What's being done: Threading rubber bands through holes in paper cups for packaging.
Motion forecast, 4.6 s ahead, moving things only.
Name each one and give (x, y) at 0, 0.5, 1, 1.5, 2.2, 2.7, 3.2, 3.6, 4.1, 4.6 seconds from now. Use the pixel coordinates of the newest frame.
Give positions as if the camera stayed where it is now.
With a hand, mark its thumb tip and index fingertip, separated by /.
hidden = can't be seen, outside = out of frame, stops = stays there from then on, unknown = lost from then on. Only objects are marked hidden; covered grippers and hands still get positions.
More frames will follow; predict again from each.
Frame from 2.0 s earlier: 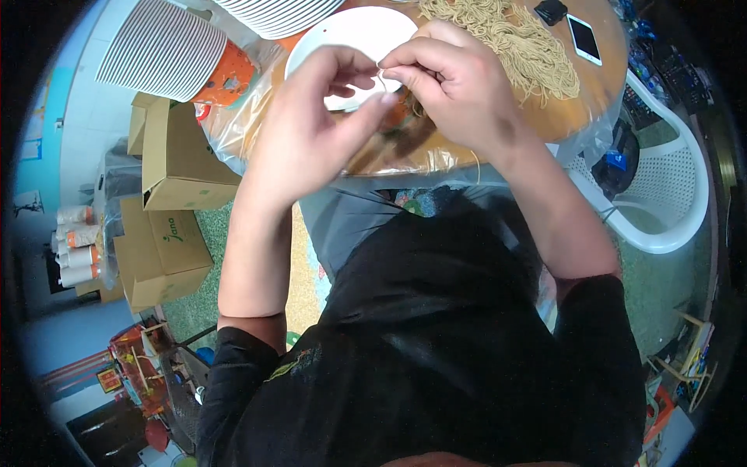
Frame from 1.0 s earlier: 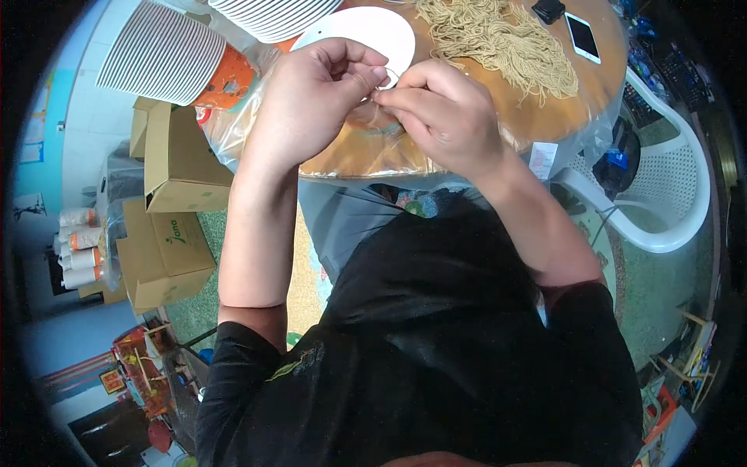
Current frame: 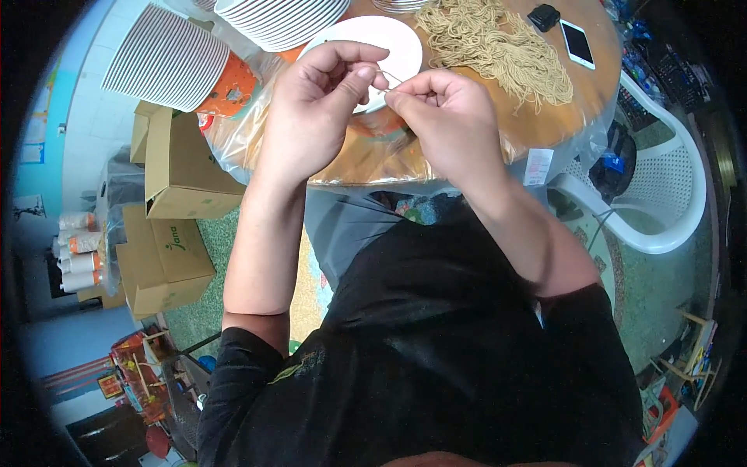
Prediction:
orange paper cup with white interior: (361, 64) (353, 62) (353, 61) (358, 61) (356, 60) (357, 61) (357, 58) (374, 59) (388, 55) (377, 71)
beige elastic string: (391, 78) (385, 82) (389, 85) (386, 77) (387, 88) (395, 79) (404, 116) (413, 110) (400, 126) (472, 77)
left hand: (372, 66)/(385, 55) (379, 81)/(385, 58) (384, 78)/(390, 80) (386, 78)/(390, 65) (377, 75)/(382, 66) (387, 74)/(394, 72) (387, 72)/(373, 77) (394, 105)/(402, 81) (395, 109)/(384, 108) (336, 112)/(332, 115)
right hand: (391, 93)/(392, 100) (389, 82)/(386, 88) (399, 87)/(403, 77) (394, 77)/(386, 71) (401, 87)/(400, 81) (402, 85)/(411, 80) (413, 138)/(430, 133) (422, 126)/(435, 118) (408, 146)/(421, 130) (517, 75)/(517, 63)

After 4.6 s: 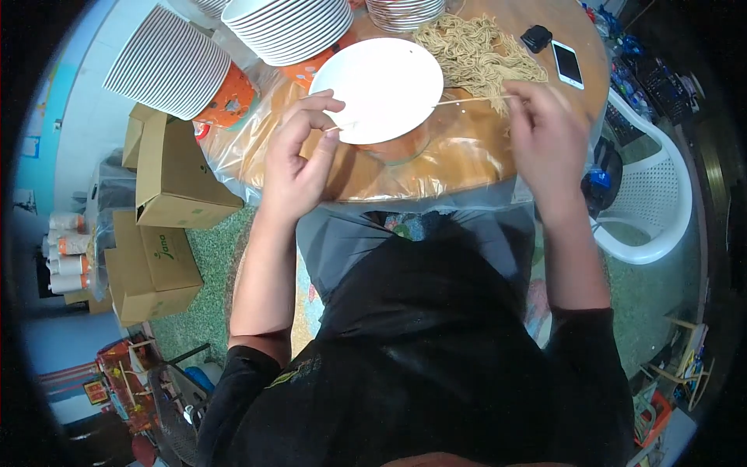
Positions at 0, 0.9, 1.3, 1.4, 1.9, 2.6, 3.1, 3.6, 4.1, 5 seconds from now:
orange paper cup with white interior: (377, 92) (364, 104) (356, 104) (356, 108) (356, 109) (356, 109) (356, 109) (359, 102) stops
beige elastic string: (467, 100) (444, 81) (458, 79) (458, 90) (431, 118) (412, 109) (409, 113) (413, 96) stops
left hand: (336, 130)/(333, 133) (328, 168)/(335, 138) (357, 166)/(361, 146) (357, 170)/(356, 145) (420, 191)/(426, 169) (386, 204)/(406, 175) (391, 199)/(414, 175) (389, 123)/(392, 120) (395, 127)/(402, 124) (395, 121)/(398, 121)
right hand: (510, 99)/(510, 88) (521, 86)/(497, 93) (517, 91)/(492, 101) (510, 99)/(486, 109) (491, 120)/(465, 140) (407, 200)/(404, 179) (416, 187)/(422, 183) (417, 144)/(421, 143) (411, 140)/(415, 141) (405, 138)/(411, 136)

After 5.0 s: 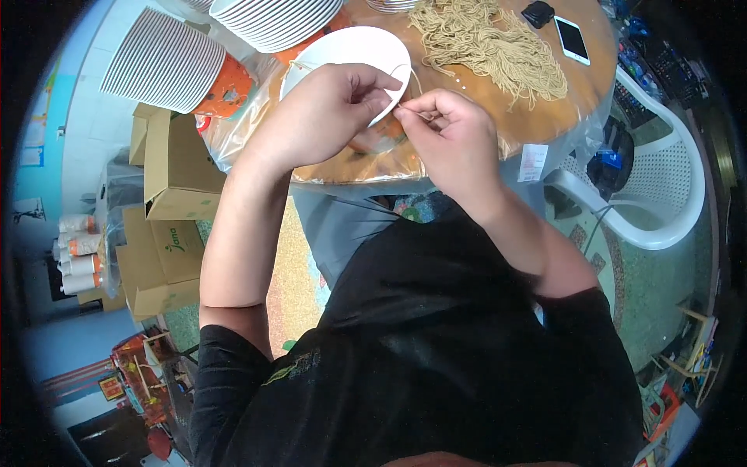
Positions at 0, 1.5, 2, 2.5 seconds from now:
beige elastic string: (405, 67) (397, 82) (411, 85) (411, 88)
left hand: (388, 98)/(393, 98) (391, 84)/(383, 81) (402, 97)/(402, 85) (405, 97)/(404, 84)
right hand: (400, 114)/(406, 112) (404, 87)/(408, 77) (418, 79)/(436, 77) (415, 93)/(423, 75)

